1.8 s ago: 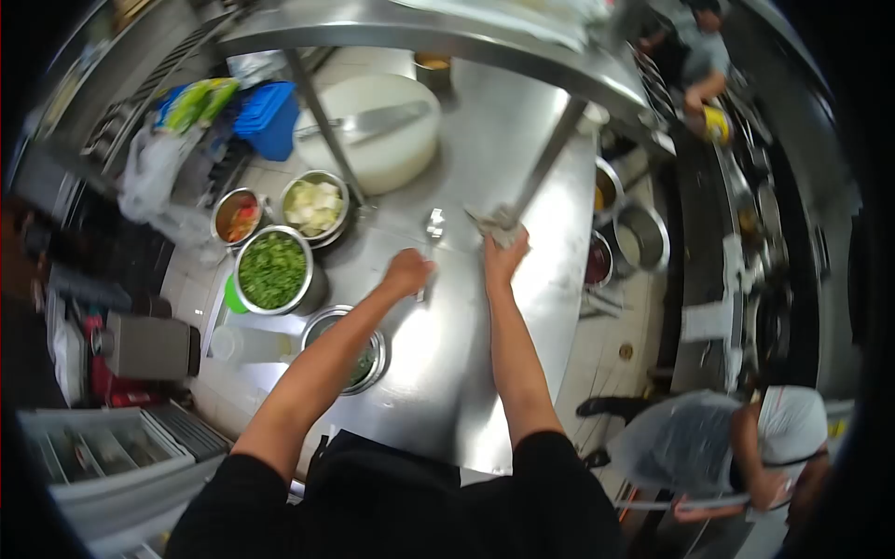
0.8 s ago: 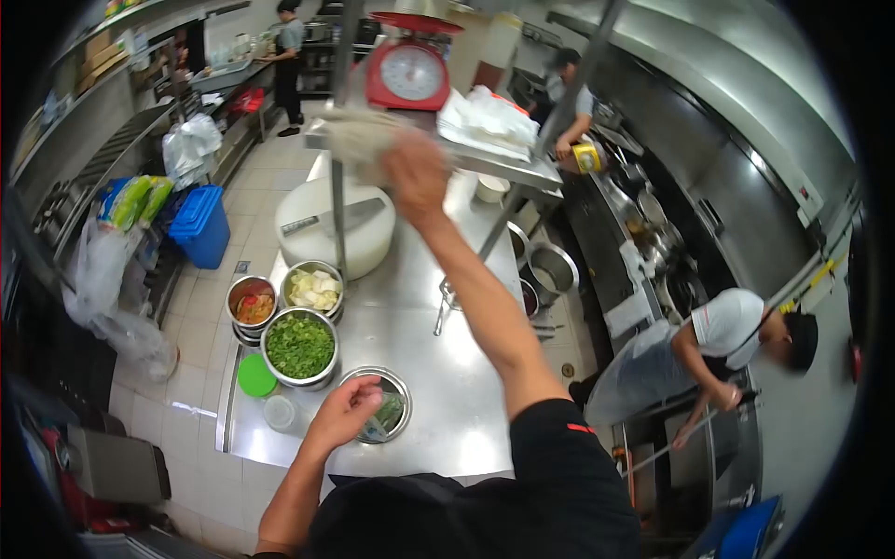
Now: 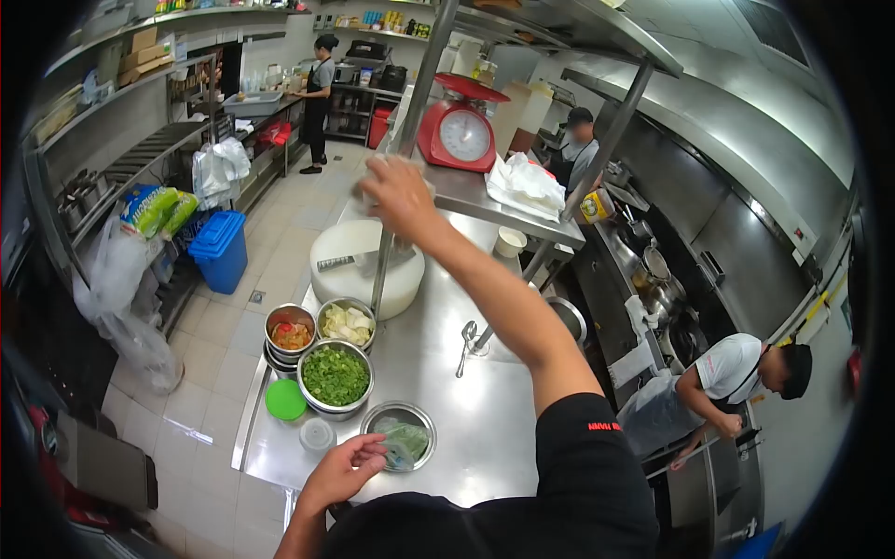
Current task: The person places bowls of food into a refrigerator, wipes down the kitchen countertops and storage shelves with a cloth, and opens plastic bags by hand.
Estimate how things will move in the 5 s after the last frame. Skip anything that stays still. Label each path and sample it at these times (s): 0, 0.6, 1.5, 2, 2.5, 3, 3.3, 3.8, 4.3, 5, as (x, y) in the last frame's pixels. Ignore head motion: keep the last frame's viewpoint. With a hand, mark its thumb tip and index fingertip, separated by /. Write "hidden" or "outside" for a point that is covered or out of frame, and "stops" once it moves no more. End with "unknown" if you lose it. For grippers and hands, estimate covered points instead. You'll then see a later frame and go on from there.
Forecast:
beige wiping cloth: (375, 189) (381, 136) (655, 69) (626, 101) (607, 220) (555, 298) (598, 293) (548, 208) (555, 345) (509, 321)
stack of white plastic bags: (526, 186) (526, 186) (526, 186) (526, 186) (526, 186) (543, 192) (523, 174) (549, 111) (540, 165) (523, 183)
left hand: (381, 461)/(382, 440) (371, 462)/(368, 443) (404, 460)/(403, 443) (381, 465)/(378, 451) (416, 480)/(414, 465) (572, 212)/(558, 186) (536, 198)/(534, 177) (545, 130)/(547, 111) (538, 183)/(543, 162) (513, 307)/(484, 267)
right hand: (380, 188)/(376, 180) (383, 145)/(382, 134) (645, 102)/(649, 81) (628, 93)/(630, 77) (607, 218)/(605, 206) (577, 285)/(569, 276) (614, 286)/(606, 276) (520, 218)/(512, 214) (557, 320)/(555, 319) (503, 325)/(504, 314)

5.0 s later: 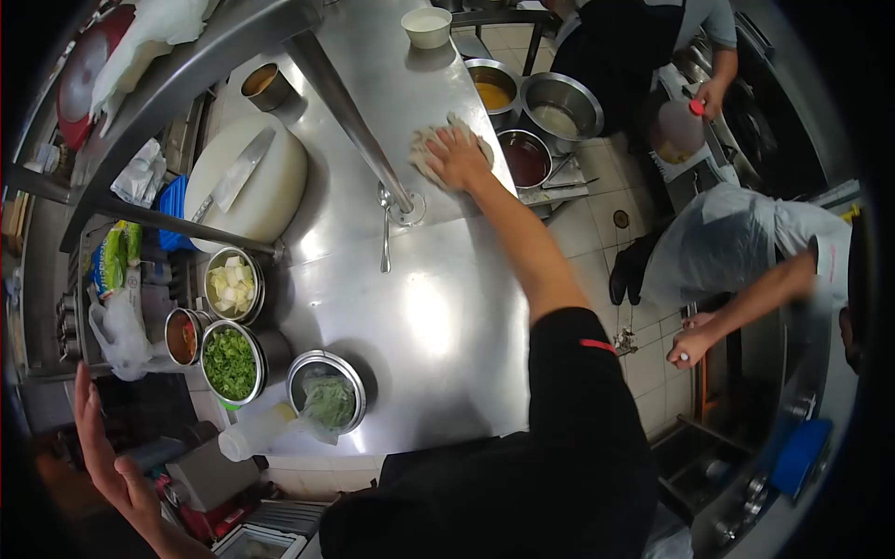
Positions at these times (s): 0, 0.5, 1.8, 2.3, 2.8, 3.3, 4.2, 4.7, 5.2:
beige wiping cloth: (445, 151) (481, 191) (248, 452) (208, 423) (237, 456) (291, 490) (244, 431) (161, 289) (167, 204)
left hand: (119, 461)/(86, 384) (199, 520)/(193, 510) (318, 519)/(317, 514) (253, 484)/(252, 478) (239, 451)/(242, 444) (220, 404)/(223, 393) (219, 382)/(223, 374) (187, 334)/(191, 332) (196, 335)/(199, 337)
right hand: (433, 163)/(433, 142) (476, 208)/(476, 183) (261, 460)/(246, 455) (213, 430)/(206, 417) (239, 464)/(230, 455) (295, 493)/(303, 489) (249, 448)/(247, 435) (164, 301)/(161, 291) (166, 191)/(177, 191)

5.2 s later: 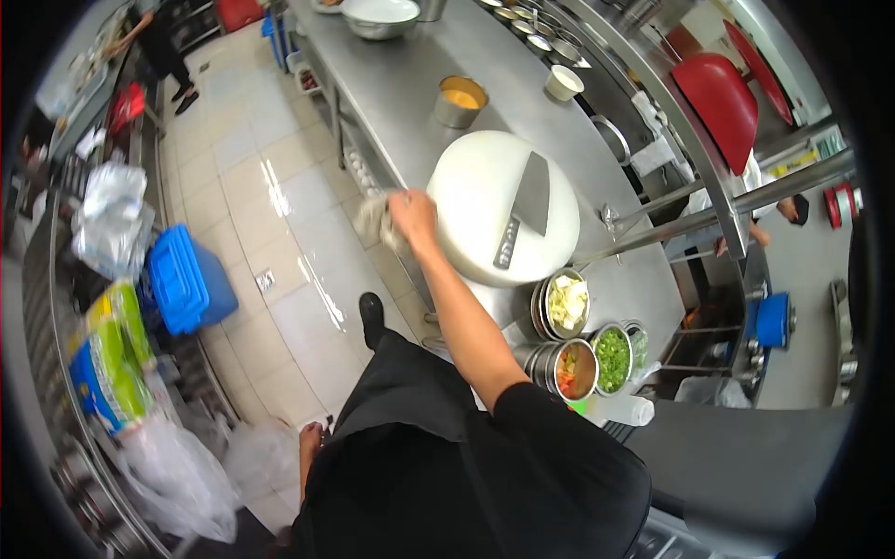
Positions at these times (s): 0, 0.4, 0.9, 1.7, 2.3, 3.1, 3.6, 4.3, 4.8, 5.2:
beige wiping cloth: (375, 219) (411, 152) (420, 209) (442, 314) (439, 168) (347, 67) (467, 96) (347, 28) (381, 3) outside
steel cup of orange sauce: (460, 102) (460, 102) (462, 101) (614, 255) (494, 59) stops
stack of large white plates: (379, 15) (379, 15) (379, 15) (379, 15) (379, 15) (379, 15) (397, 3) outside stops
plate of chicken and meats: (327, 4) (327, 4) (327, 4) (327, 4) (327, 4) (327, 4) (327, 4) outside (328, 2) outside
left hand: (320, 423)/(322, 424) (286, 264)/(283, 264) (444, 94)/(444, 94) (605, 234)/(608, 236) (512, 96)/(516, 99) (320, 32)/(323, 44) (370, 15)/(374, 17) (331, 9)/(324, 15) (306, 8)/(309, 8) (264, 5)/(269, 3)
right hand: (397, 197)/(401, 200) (409, 137)/(414, 141) (413, 194)/(415, 205) (444, 314)/(442, 315) (443, 173)/(447, 174) (345, 72)/(349, 65) (470, 79)/(487, 86) (331, 34)/(346, 28) (373, 4)/outside outside

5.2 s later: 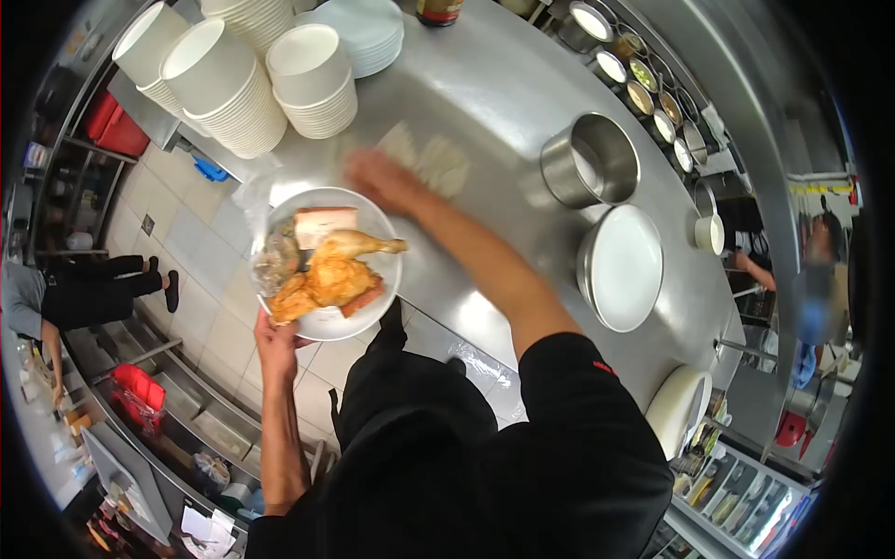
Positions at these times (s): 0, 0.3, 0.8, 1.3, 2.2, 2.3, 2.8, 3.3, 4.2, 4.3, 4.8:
beige wiping cloth: (424, 161) (499, 333) (494, 489) (435, 515) (187, 67) (134, 160) (161, 152) (461, 360) hidden (818, 431) (566, 502)
plate of chicken and meats: (327, 264) (372, 309) (447, 386) (628, 319) (637, 329) stops
left hand: (294, 322)/(282, 290) (331, 364)/(322, 330) (392, 409)/(400, 379) (585, 362)/(571, 336) (187, 378)/(187, 371) (163, 348)/(164, 341) (174, 311)/(176, 313) (238, 309)/(239, 300) (397, 392)/(392, 373) (406, 401)/(399, 383) (481, 457)/(469, 440)
right hand: (356, 186)/(348, 169) (481, 355)/(461, 340) (498, 496)/(507, 489) (443, 517)/(454, 507) (183, 98)/(194, 68) (140, 185)/(134, 158) (140, 217)/(146, 179) (429, 404)/(459, 385) unknown

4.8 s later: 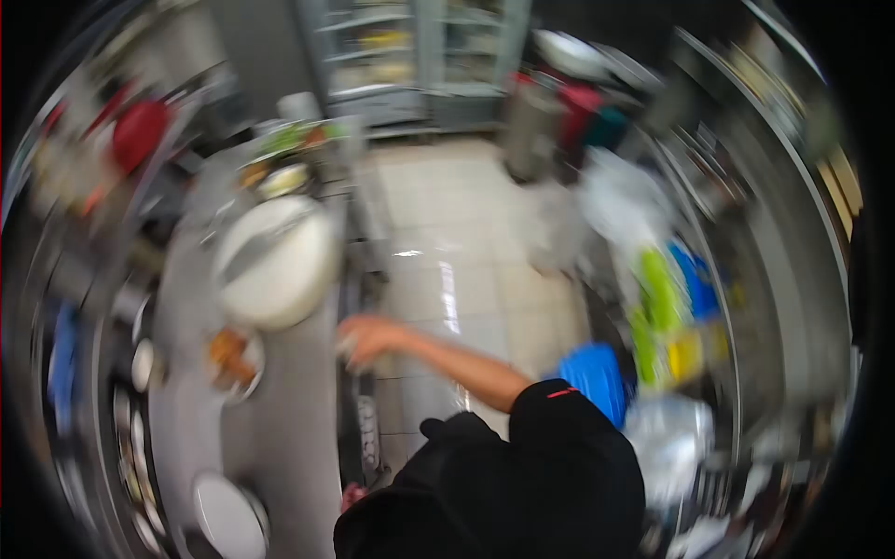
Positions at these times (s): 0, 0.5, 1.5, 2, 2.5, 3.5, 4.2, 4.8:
beige wiping cloth: (350, 347) (399, 375) (590, 187) (645, 113) (649, 108) (711, 65) (738, 226) (665, 155)
left hand: (335, 471)/(346, 464) (380, 358)/(398, 360) (401, 314)/(397, 307) (521, 204)/(510, 202) (531, 210)/(518, 209) (543, 184)/(541, 184) (632, 179)/(636, 182) (662, 136)/(659, 143)
right hand: (350, 358)/(337, 333) (402, 378)/(392, 364) (585, 184)/(587, 180) (642, 113)/(643, 108) (642, 109)/(643, 100) (717, 83)/(719, 78) (734, 235)/(737, 234) (653, 156)/(661, 149)

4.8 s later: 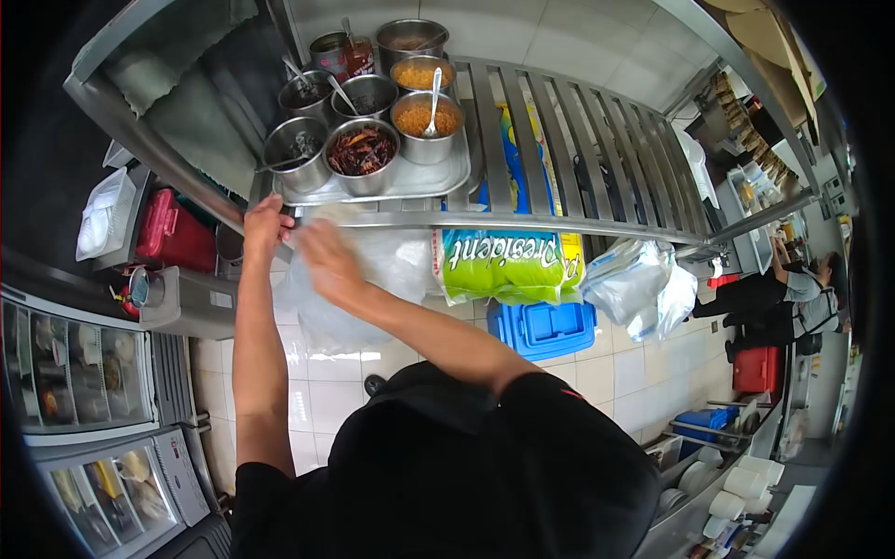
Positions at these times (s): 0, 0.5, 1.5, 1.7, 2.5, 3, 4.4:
beige wiping cloth: (324, 224) (481, 205) (403, 294) (365, 287) (326, 161) (316, 117) (583, 205)
tray of condiment pots: (369, 129) (369, 129) (399, 115) (406, 112) (414, 113) stops
left hand: (273, 194)/(281, 198) (261, 304)/(266, 298) (323, 191)/(311, 174) (330, 189)/(323, 177) (223, 378)/(224, 374) (239, 394)/(234, 390) (299, 346)/(297, 329)
right hand: (323, 256)/(311, 232) (486, 236)/(479, 207) (421, 280)/(405, 271) (383, 275)/(367, 252) (300, 87)/(308, 68) (277, 116)/(278, 105) (602, 236)/(602, 216)

